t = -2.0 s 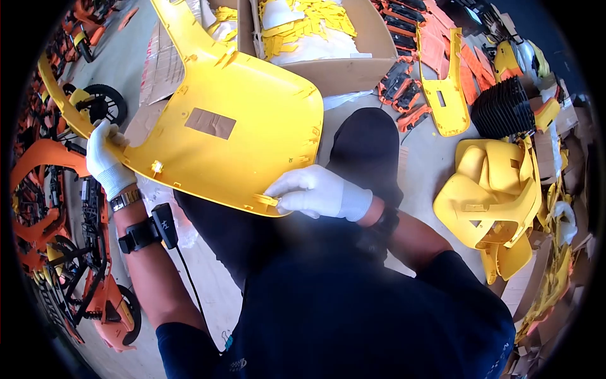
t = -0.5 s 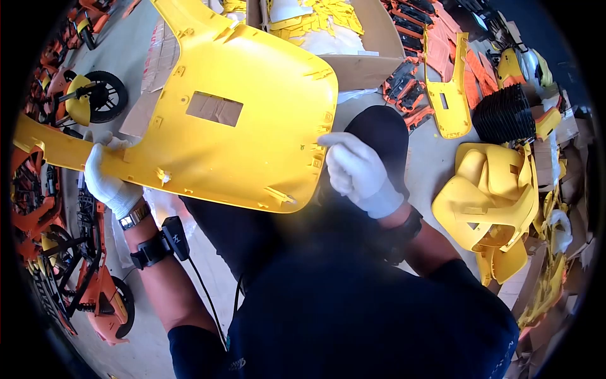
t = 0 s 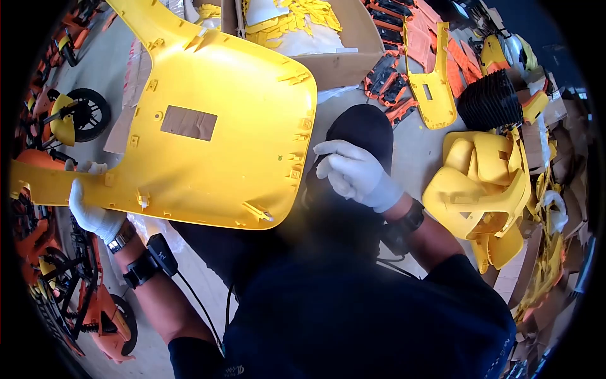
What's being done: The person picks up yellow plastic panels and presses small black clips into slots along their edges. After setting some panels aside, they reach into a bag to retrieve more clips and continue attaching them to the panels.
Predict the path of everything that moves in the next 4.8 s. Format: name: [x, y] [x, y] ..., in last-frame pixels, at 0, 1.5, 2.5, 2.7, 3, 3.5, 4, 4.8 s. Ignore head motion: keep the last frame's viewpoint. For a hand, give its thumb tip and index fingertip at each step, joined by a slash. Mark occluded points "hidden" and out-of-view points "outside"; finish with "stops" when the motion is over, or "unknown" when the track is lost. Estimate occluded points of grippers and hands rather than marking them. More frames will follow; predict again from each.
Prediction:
yellow plastic panel with rectangular cutout: [218, 131] [218, 156] [219, 159] [217, 163] [215, 162] [217, 159] [220, 165] [252, 89]
left hand: [77, 182]/[76, 161] [69, 195]/[77, 162] [68, 209]/[66, 173] [77, 185]/[75, 193] [72, 196]/[78, 196] [73, 200]/[82, 203] [72, 202]/[79, 204] [107, 119]/[121, 98]
right hand: [336, 162]/[319, 154] [333, 125]/[325, 122] [316, 128]/[319, 127] [313, 127]/[316, 126] [318, 129]/[312, 125] [313, 121]/[310, 124] [306, 126]/[307, 141] [346, 82]/[329, 74]

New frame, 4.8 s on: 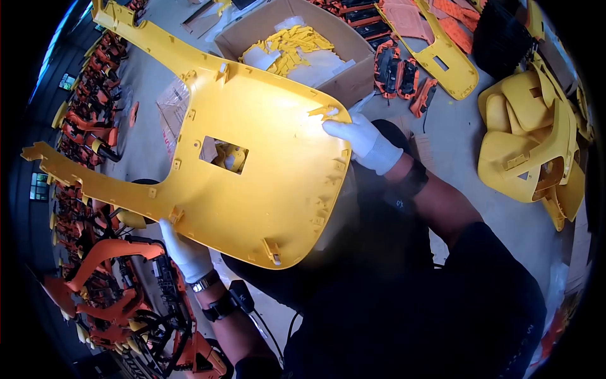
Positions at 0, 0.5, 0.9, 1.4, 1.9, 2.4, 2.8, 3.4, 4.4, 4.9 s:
yellow plastic panel with rectangular cutout: [254, 166] [211, 150] [214, 156] [214, 173] [206, 188] [190, 193] [196, 193] [195, 192] [197, 192] [198, 200]
left hand: [164, 220]/[169, 200] [177, 193]/[192, 185] [177, 196]/[179, 191] [175, 214]/[180, 209] [166, 232]/[172, 228] [160, 241]/[164, 237] [162, 240]/[166, 234] stops
right hand: [323, 124]/[311, 121] [412, 115]/[409, 118] [401, 135]/[400, 135] [320, 171]/[321, 169] [330, 177]/[332, 176] [332, 181]/[332, 180] [332, 186]/[332, 185] [325, 186]/[329, 188] [330, 181]/[331, 184] [328, 217]/[329, 216]

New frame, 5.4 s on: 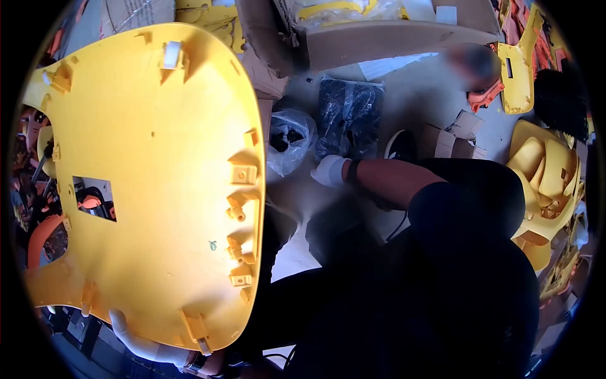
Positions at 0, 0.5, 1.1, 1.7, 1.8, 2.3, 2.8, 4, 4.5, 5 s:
yellow plastic panel with rectangular cutout: [140, 194] [146, 220] [348, 246] [357, 239] [358, 237] [354, 253] [352, 249] [363, 229] [363, 241] [365, 241]
small black clip: hidden hidden hidden [383, 282] [381, 285] hidden hidden [391, 283] [391, 292] [390, 294]
small black clip: hidden hidden hidden hidden hidden hidden hidden [429, 268] [428, 255] [411, 273]
left hand: [112, 311]/[114, 283] [126, 318]/[109, 279] [234, 284]/[225, 251] [257, 259]/[251, 229] [257, 254]/[253, 226] [259, 261]/[255, 231] [258, 253]/[248, 222] [247, 251]/[239, 216] [256, 259]/[242, 222] [259, 263]/[240, 223]
right hand: [324, 179]/[323, 175] [365, 88]/[357, 84] [395, 313]/[384, 299] [389, 286]/[385, 274] [387, 288]/[383, 277] [381, 284]/[381, 276] [382, 293]/[383, 281] [439, 276]/[422, 261] [427, 266]/[420, 248] [440, 246]/[435, 232]

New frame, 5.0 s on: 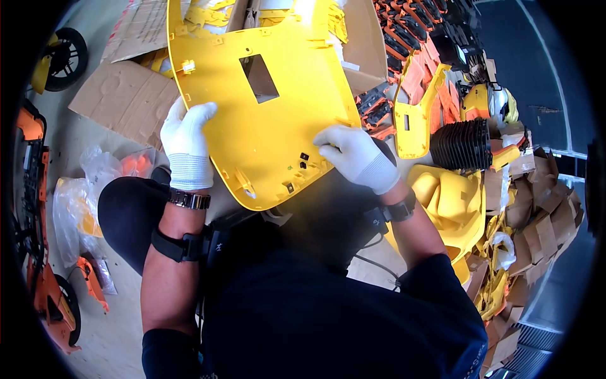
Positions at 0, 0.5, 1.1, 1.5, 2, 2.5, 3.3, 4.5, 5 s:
yellow plastic panel with rectangular cutout: [271, 114] [270, 114] [276, 114] [275, 119] [277, 117] [275, 121] [272, 113] [261, 108] [266, 180]
small black clip: [290, 189] [290, 189] [294, 190] [296, 193] [296, 190] [297, 191] [295, 189] [290, 211] hidden
small black clip: [304, 156] [309, 152] [330, 159] [332, 161] [335, 165] hidden hidden hidden hidden
small black clip: [303, 166] [301, 169] [307, 171] [307, 173] [309, 170] [308, 172] [304, 161] [265, 153] [253, 183]
left hand: [208, 105]/[204, 90] [207, 104]/[206, 89] [207, 104]/[208, 92] [206, 109]/[211, 99] [207, 107]/[212, 100] [206, 108]/[211, 105] [209, 106]/[207, 93] [177, 119]/[182, 96] [169, 207]/[154, 172]
right hand: [324, 150]/[319, 142] [311, 155]/[307, 146] [337, 156]/[333, 152] [338, 161]/[336, 156] [341, 173]/[339, 160] [339, 174]/[337, 163] [308, 166]/[305, 158] [282, 155]/[266, 141] [264, 191]/[251, 176]

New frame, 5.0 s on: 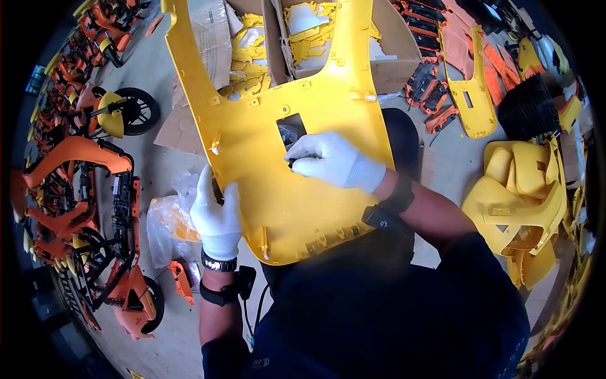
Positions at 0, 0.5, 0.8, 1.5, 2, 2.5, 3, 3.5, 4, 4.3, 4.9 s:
yellow plastic panel with rectangular cutout: [297, 159] [285, 151] [285, 151] [285, 151] [285, 151] [285, 151] [285, 158] [275, 157] [260, 151] [249, 148] [260, 148]
small black clip: [291, 164] [274, 184] hidden hidden hidden hidden [273, 135] [234, 89] [218, 88] stops
left hand: [229, 185]/[217, 163] [269, 194]/[267, 174] [269, 199]/[267, 182] [266, 208]/[266, 195] [267, 206]/[267, 197] [262, 213]/[262, 202] [251, 208]/[252, 197] [241, 196]/[239, 187] [232, 200]/[229, 195] [173, 149]/[169, 141] [182, 94]/[182, 93]
right hand: [298, 168]/[290, 160] [281, 184]/[273, 181] [278, 190]/[271, 187] [275, 197]/[267, 187] [277, 197]/[271, 190] [277, 198]/[271, 193] [277, 132]/[272, 131] [235, 84]/[236, 86] [218, 85]/[218, 84] [217, 84]/[216, 82] [215, 85]/[214, 79]

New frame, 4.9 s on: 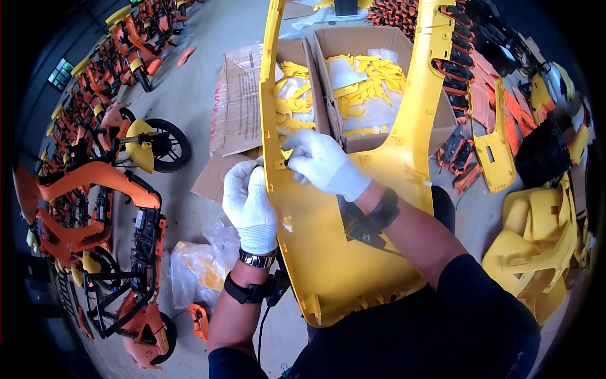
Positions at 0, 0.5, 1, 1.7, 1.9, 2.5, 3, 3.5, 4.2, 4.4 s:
yellow plastic panel with rectangular cutout: [348, 242] [352, 239] [359, 255] stops
left hand: [258, 169]/[255, 165] [256, 173]/[255, 168] [261, 221]/[247, 196] [282, 225]/[269, 204] [283, 227]/[270, 205] [274, 233]/[270, 224] [279, 239]/[275, 230] [279, 240]/[277, 236] [277, 240]/[271, 232] [278, 241]/[271, 234]
right hand: [292, 162]/[287, 152] [288, 160]/[287, 157] [292, 210]/[279, 198] [300, 220]/[292, 215] [302, 221]/[293, 217] [293, 223]/[285, 216] [295, 227]/[287, 221] [295, 228]/[289, 225] [290, 231]/[281, 224] [288, 231]/[282, 227]

